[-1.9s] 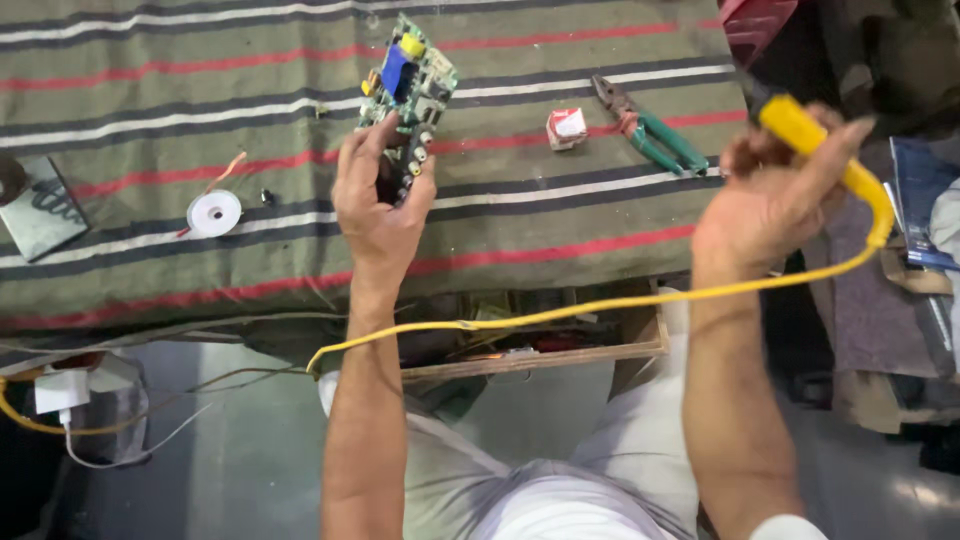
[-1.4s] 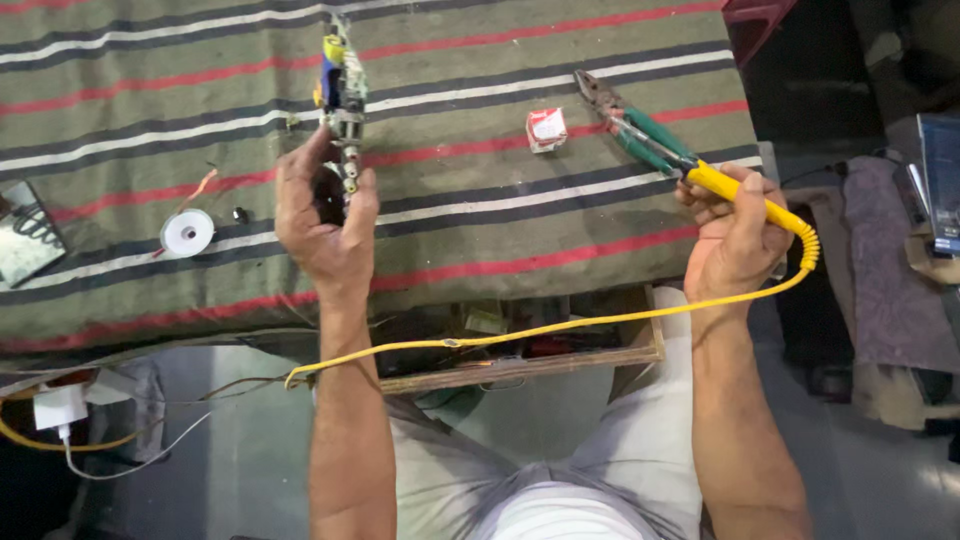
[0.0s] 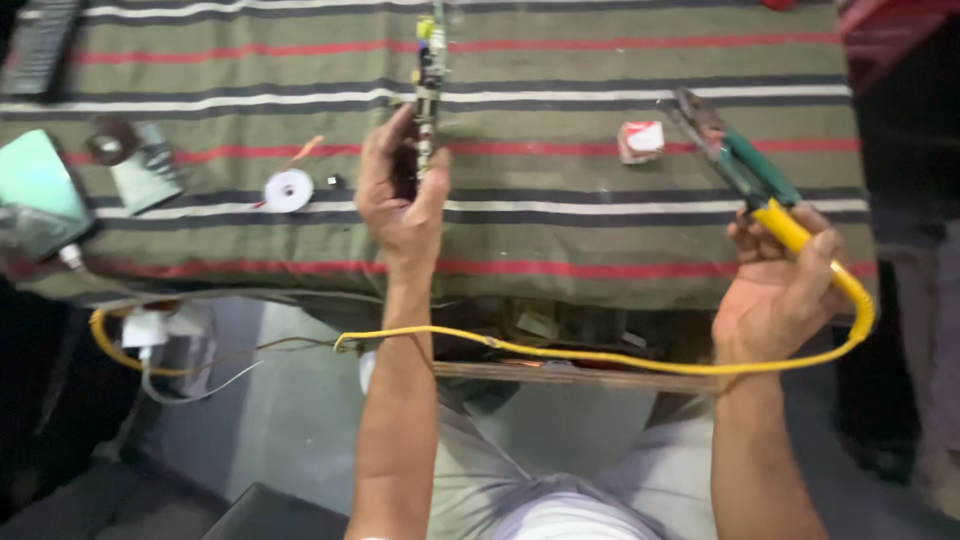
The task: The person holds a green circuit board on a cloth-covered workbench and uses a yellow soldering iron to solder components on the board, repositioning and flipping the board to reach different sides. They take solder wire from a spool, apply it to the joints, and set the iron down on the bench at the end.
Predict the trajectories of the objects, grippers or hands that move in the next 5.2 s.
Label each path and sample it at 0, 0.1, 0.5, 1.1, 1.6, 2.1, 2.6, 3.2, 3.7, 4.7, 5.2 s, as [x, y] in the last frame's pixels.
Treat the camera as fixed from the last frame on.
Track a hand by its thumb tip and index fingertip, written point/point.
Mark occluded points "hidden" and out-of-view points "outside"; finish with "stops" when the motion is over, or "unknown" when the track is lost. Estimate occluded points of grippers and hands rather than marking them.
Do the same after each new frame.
green circuit board: [430, 90] [426, 88] [388, 97] [425, 101] [429, 102] [446, 95] [521, 105] [535, 106] [453, 88] [421, 114] [423, 114]
yellow soldering iron: [773, 218] [718, 220] [621, 217] [553, 224] [548, 227] [567, 246] [652, 244] [683, 237] [775, 257] [750, 235] [750, 232]
left hand: [438, 153]/[408, 109] [436, 152]/[405, 109] [380, 146]/[355, 111] [396, 156]/[380, 115] [401, 160]/[386, 119] [445, 170]/[415, 124] [539, 189]/[501, 129] [556, 180]/[518, 117] [461, 168]/[431, 119] [413, 178]/[393, 137] [418, 176]/[397, 135]
right hand: [827, 238]/[796, 215] [776, 242]/[747, 213] [663, 237]/[647, 207] [584, 251]/[573, 216] [577, 253]/[568, 221] [592, 273]/[581, 241] [692, 261]/[666, 232] [723, 255]/[698, 223] [804, 292]/[800, 259] [776, 259]/[773, 235] [775, 258]/[773, 232]

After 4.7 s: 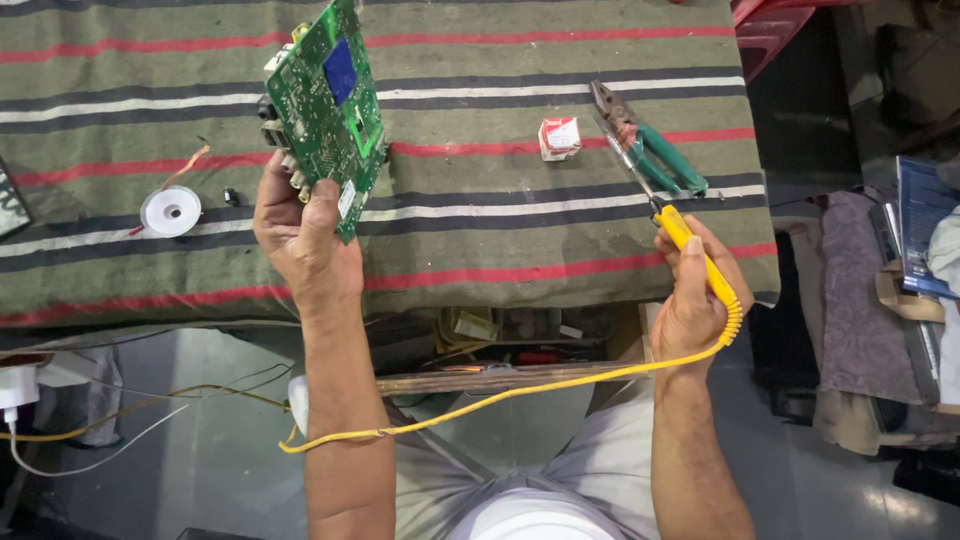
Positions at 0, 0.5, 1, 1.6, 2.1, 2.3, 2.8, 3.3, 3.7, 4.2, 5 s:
green circuit board: [327, 117] [330, 117] [330, 116] [342, 104] [355, 104] [359, 103] [423, 98] [489, 106] [493, 98] [497, 94] [501, 92]
yellow soldering iron: [670, 222] [670, 220] [672, 221] [505, 244] [492, 235] [493, 235] [573, 238] [653, 232] [669, 228] stops
left hand: [325, 188]/[297, 143] [330, 186]/[302, 142] [327, 183]/[302, 139] [334, 166]/[313, 132] [350, 169]/[325, 129] [355, 170]/[328, 127] [448, 182]/[400, 125] [534, 183]/[486, 117] [547, 181]/[494, 110] [509, 137]/[497, 108] [511, 126]/[507, 108]
right hand: [695, 244]/[691, 221] [694, 243]/[690, 218] [694, 243]/[691, 221] [536, 270]/[525, 236] [522, 259]/[511, 226] [521, 259]/[512, 226] [609, 256]/[589, 228] [694, 244]/[662, 217] [708, 239]/[677, 213] stops

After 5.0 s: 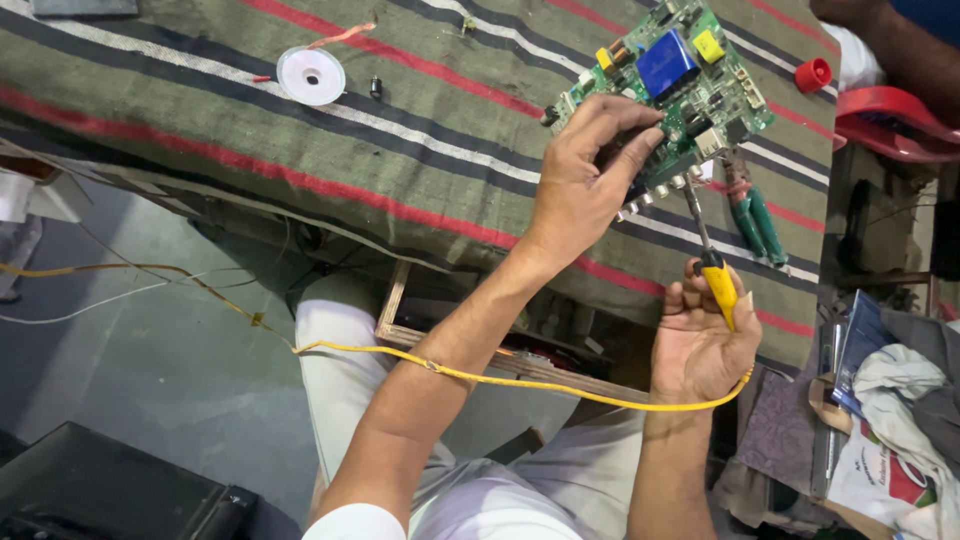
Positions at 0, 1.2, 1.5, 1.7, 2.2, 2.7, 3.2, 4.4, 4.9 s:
green circuit board: [660, 102] [661, 96] [657, 90] [658, 92] [655, 94] [549, 51] [544, 82] stops
yellow soldering iron: [718, 280] [720, 275] [718, 273] [717, 272] [715, 271] [680, 258] [615, 228] [604, 233] [604, 235]
left hand: [653, 137]/[656, 119] [661, 140]/[664, 114] [683, 189]/[653, 105] [667, 191]/[650, 100] [662, 181]/[654, 104] [512, 106]/[527, 85] [478, 100]/[497, 85] [514, 108]/[520, 93] [516, 108]/[526, 94]
right hand: [752, 302]/[727, 268] [754, 299]/[728, 265] [751, 295]/[727, 263] [750, 296]/[725, 263] [748, 293]/[725, 261] [716, 288]/[694, 252] [633, 255]/[635, 224] [613, 260]/[621, 228] [615, 264]/[623, 232]

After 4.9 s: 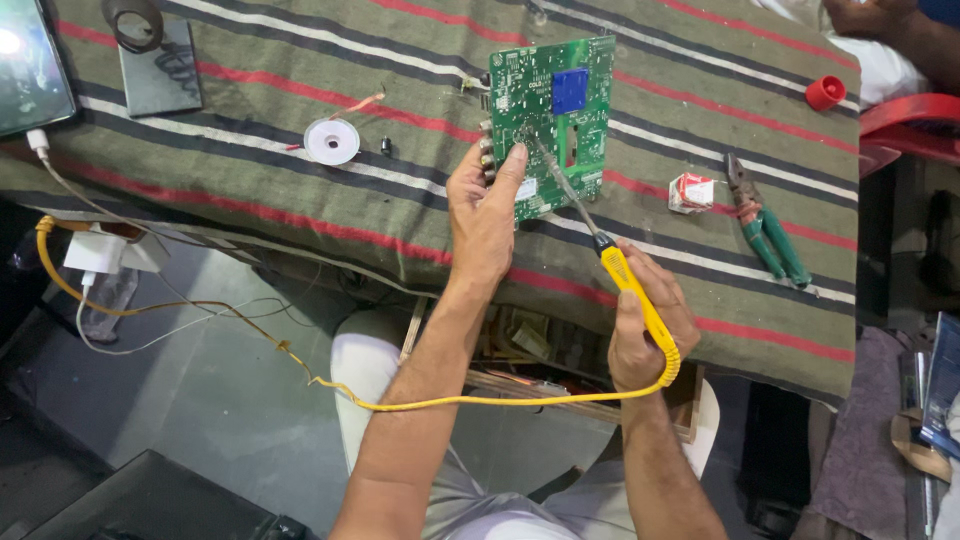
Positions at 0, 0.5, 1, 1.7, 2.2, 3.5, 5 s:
green circuit board: [550, 126] [552, 125] [551, 125] [549, 126] [551, 127] [591, 103] [580, 139]
yellow soldering iron: [614, 262] [612, 263] [615, 260] [617, 264] [612, 262] [727, 137] [689, 158]
left hand: [520, 150]/[529, 137] [521, 150]/[528, 138] [519, 150]/[526, 138] [517, 150]/[524, 141] [517, 152]/[523, 138] [565, 176]/[574, 116] [594, 233]/[603, 172]
right hand: [627, 291]/[631, 259] [625, 289]/[630, 257] [630, 288]/[633, 256] [634, 291]/[635, 260] [628, 292]/[632, 258] [735, 193]/[734, 150] [664, 185]/[692, 167]

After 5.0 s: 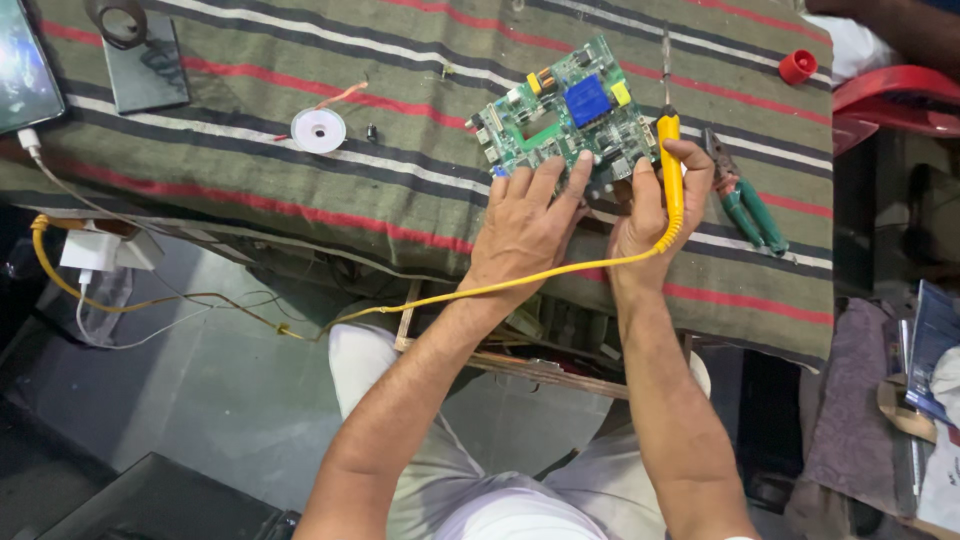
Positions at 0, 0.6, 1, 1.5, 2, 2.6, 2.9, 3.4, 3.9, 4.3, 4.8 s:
green circuit board: [562, 120] [564, 124] [567, 138] [574, 132] [567, 136] [559, 133] [551, 138] [546, 152] stops
yellow soldering iron: [669, 135] [666, 136] [667, 138] [672, 128] [666, 133] [663, 137] [653, 141] [681, 214] [689, 257] [686, 255] [710, 234]
small black capacitor: [372, 133] [372, 133] [372, 133] [380, 131] [386, 129] [565, 165] [557, 165] [555, 161] [551, 163] [555, 165] [558, 170]
left hand: [580, 212]/[586, 152] [581, 212]/[580, 149] [559, 304]/[576, 253] [402, 149]/[380, 129] [402, 133]/[388, 128] [551, 174]/[560, 154] [545, 175]/[553, 156] [543, 174]/[548, 153] [540, 174]/[544, 156] [542, 176]/[547, 157] [549, 181]/[552, 160]
right hand: [646, 163]/[672, 143] [645, 163]/[672, 145] [646, 158]/[674, 140] [652, 150]/[677, 137] [644, 157]/[672, 143] [632, 167]/[641, 147] [621, 170]/[630, 150] [720, 254]/[705, 209] [745, 258]/[706, 255] [743, 255]/[704, 249] [764, 255]/[728, 227]

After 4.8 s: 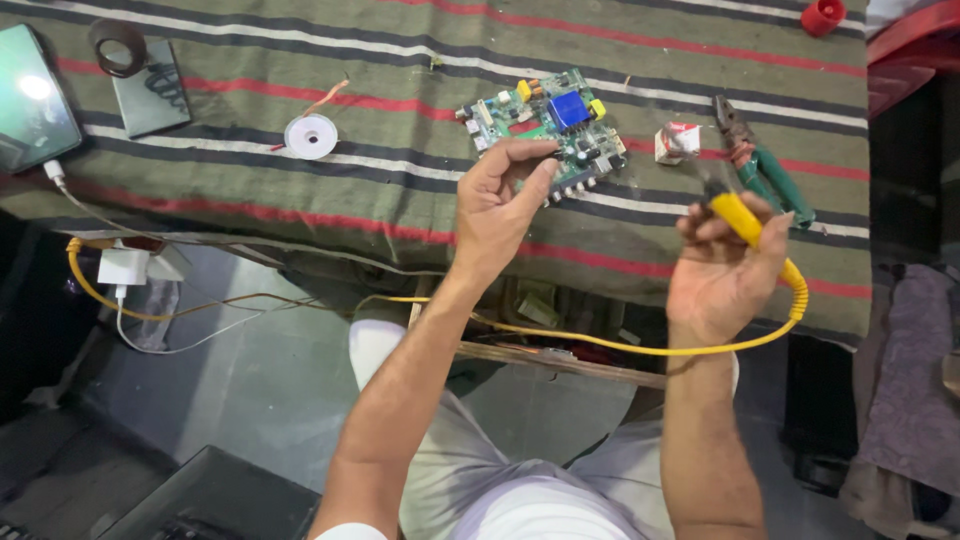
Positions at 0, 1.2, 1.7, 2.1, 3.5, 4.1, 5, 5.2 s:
yellow soldering iron: [727, 208] [614, 133] [628, 131] [638, 129] [666, 136] stops
left hand: [549, 167]/[552, 145] [542, 171]/[550, 156] [540, 174]/[550, 159] [537, 180]/[550, 162] [537, 176]/[538, 165] stops
right hand: [788, 227]/[746, 200] [603, 187]/[596, 151] [611, 191]/[608, 148] [614, 183]/[618, 149] [634, 171]/[642, 161] [633, 171]/[643, 163] stops

